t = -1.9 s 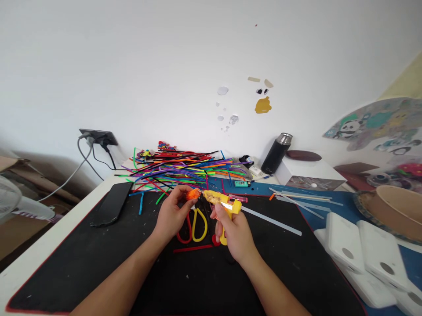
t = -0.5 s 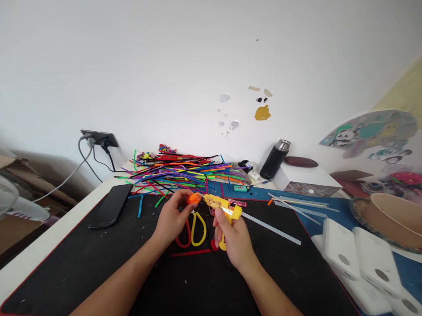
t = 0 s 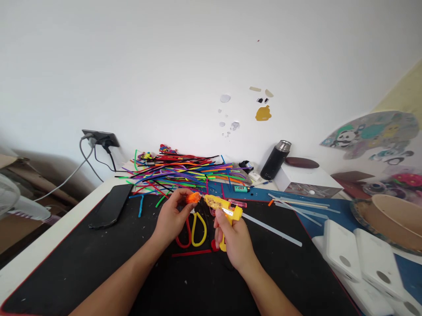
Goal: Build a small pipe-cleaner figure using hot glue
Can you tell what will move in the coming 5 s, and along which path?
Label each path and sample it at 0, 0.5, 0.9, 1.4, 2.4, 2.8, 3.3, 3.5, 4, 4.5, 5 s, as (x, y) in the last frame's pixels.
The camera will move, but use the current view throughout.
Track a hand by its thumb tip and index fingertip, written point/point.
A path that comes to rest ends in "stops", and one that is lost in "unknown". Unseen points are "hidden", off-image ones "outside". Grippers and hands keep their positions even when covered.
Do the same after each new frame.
yellow hot glue gun: (226, 211) (224, 211) (225, 211) (225, 211) (233, 206) (225, 209) (221, 211) (221, 211) (221, 211) (228, 208) (270, 228)
orange pipe-cleaner piece: (194, 198) (192, 198) (193, 198) (194, 200) (203, 207) (195, 198) (194, 198) (193, 197) (191, 194) (171, 181) (181, 187)
left hand: (195, 202)/(192, 196) (195, 201)/(192, 196) (193, 201)/(192, 196) (194, 203)/(194, 197) (208, 216)/(205, 209) (200, 203)/(196, 200) (199, 202)/(195, 199) (198, 202)/(194, 198) (196, 199)/(190, 195) (175, 184)/(172, 185) (186, 192)/(183, 193)
right hand: (217, 207)/(215, 228) (217, 208)/(215, 229) (217, 208)/(215, 229) (216, 208)/(214, 229) (240, 199)/(217, 207) (234, 204)/(212, 212) (226, 207)/(205, 216) (225, 207)/(205, 216) (223, 206)/(206, 216) (234, 200)/(216, 208) (277, 216)/(259, 224)

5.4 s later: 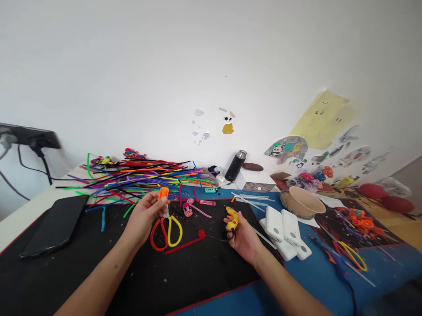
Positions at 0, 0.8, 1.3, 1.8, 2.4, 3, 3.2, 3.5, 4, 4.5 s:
orange pipe-cleaner piece: (164, 193) (167, 197) (170, 198) (171, 200) (173, 201) (174, 201) (174, 201) (174, 202) (175, 202) (184, 209)
red pipe cleaner with coiled end: (189, 243) (189, 243) (189, 243) (189, 243) (189, 243) (186, 239) (186, 239) (186, 239) (197, 230) (206, 189)
pink pipe cleaner with coiled end: (198, 209) (198, 209) (187, 202) (186, 203) (191, 203) stops
left hand: (169, 197)/(164, 198) (174, 200)/(168, 200) (177, 200)/(172, 201) (178, 202)/(172, 202) (179, 204)/(172, 203) (180, 204)/(173, 204) (180, 205)/(173, 204) (181, 205)/(174, 204) (181, 206)/(174, 205) (190, 213)/(182, 211)
right hand: (237, 209)/(226, 219) (197, 213)/(196, 215) (184, 207)/(184, 201) (182, 211)/(183, 207) (190, 212)/(190, 210) (204, 234)/(200, 233) (205, 236)/(203, 236) (203, 235)/(202, 236) (215, 223)/(215, 226) (219, 198)/(220, 201)

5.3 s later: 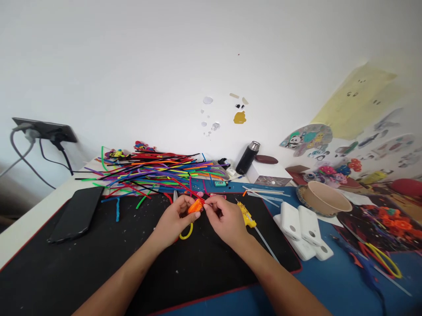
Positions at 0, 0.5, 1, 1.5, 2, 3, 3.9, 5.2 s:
right hand: (207, 205)/(205, 206) (206, 207)/(203, 208) (206, 207)/(204, 207) (207, 206)/(203, 206) (205, 208)/(201, 207) (200, 215)/(198, 196) (206, 211)/(201, 202) (212, 205)/(205, 203)

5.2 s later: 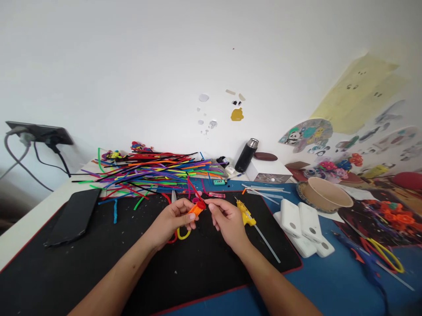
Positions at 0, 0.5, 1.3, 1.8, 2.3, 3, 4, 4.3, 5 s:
orange pipe-cleaner piece: (196, 210) (196, 212) (196, 211) (193, 210) (193, 209) (192, 208) (195, 212) (195, 211) (189, 203)
red pipe cleaner with coiled end: (194, 190) (195, 188) (195, 189) (191, 191) (198, 199) (209, 210) (215, 222) (214, 224) (182, 188)

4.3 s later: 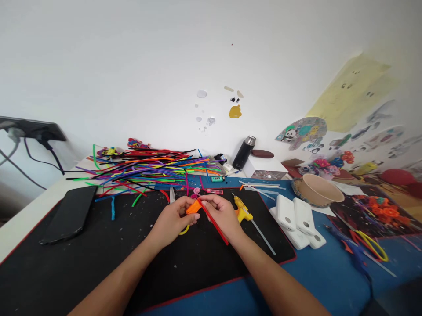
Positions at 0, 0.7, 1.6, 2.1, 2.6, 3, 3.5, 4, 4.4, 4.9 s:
orange pipe-cleaner piece: (194, 207) (188, 199) (184, 198) (184, 198) (184, 199) (187, 199) (189, 199) stops
red pipe cleaner with coiled end: (212, 219) (180, 184) (186, 187) (186, 188) (185, 188) (182, 185) (175, 200) (192, 215) (199, 219) (199, 219)
left hand: (202, 216)/(198, 209) (188, 197)/(191, 199) (184, 196)/(190, 199) (185, 196)/(189, 201) (185, 197)/(188, 200) (187, 198)/(191, 199) (191, 201)/(188, 197) (196, 206)/(188, 201) (198, 209)/(189, 203) (199, 209)/(188, 202)
right hand: (201, 201)/(198, 199) (208, 197)/(202, 198) (193, 197)/(190, 186) (191, 199)/(188, 187) (191, 199)/(187, 188) (197, 196)/(193, 186) (201, 195)/(196, 188) (199, 196)/(193, 193) stops

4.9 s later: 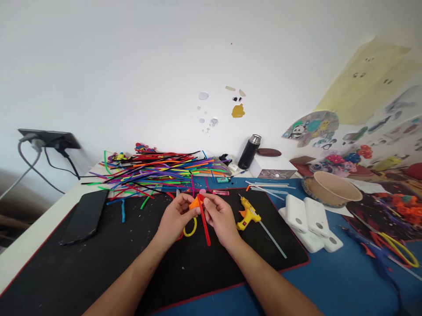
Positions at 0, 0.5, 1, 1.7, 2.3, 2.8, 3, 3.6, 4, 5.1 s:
red pipe cleaner with coiled end: (204, 221) (186, 183) (194, 182) (196, 186) (199, 187) (202, 186) stops
left hand: (204, 211)/(194, 204) (195, 198)/(194, 200) (193, 197)/(194, 200) (196, 202)/(198, 201) (198, 206)/(197, 205) (198, 207)/(197, 209) (198, 208)/(197, 209) (201, 210)/(200, 208) stops
right hand: (205, 198)/(199, 197) (209, 199)/(203, 198) (210, 201)/(205, 199) (203, 207)/(198, 202) (205, 205)/(202, 198) (203, 206)/(200, 201) (203, 206)/(199, 201) (206, 201)/(201, 210) (207, 202)/(203, 216) (208, 202)/(205, 222)

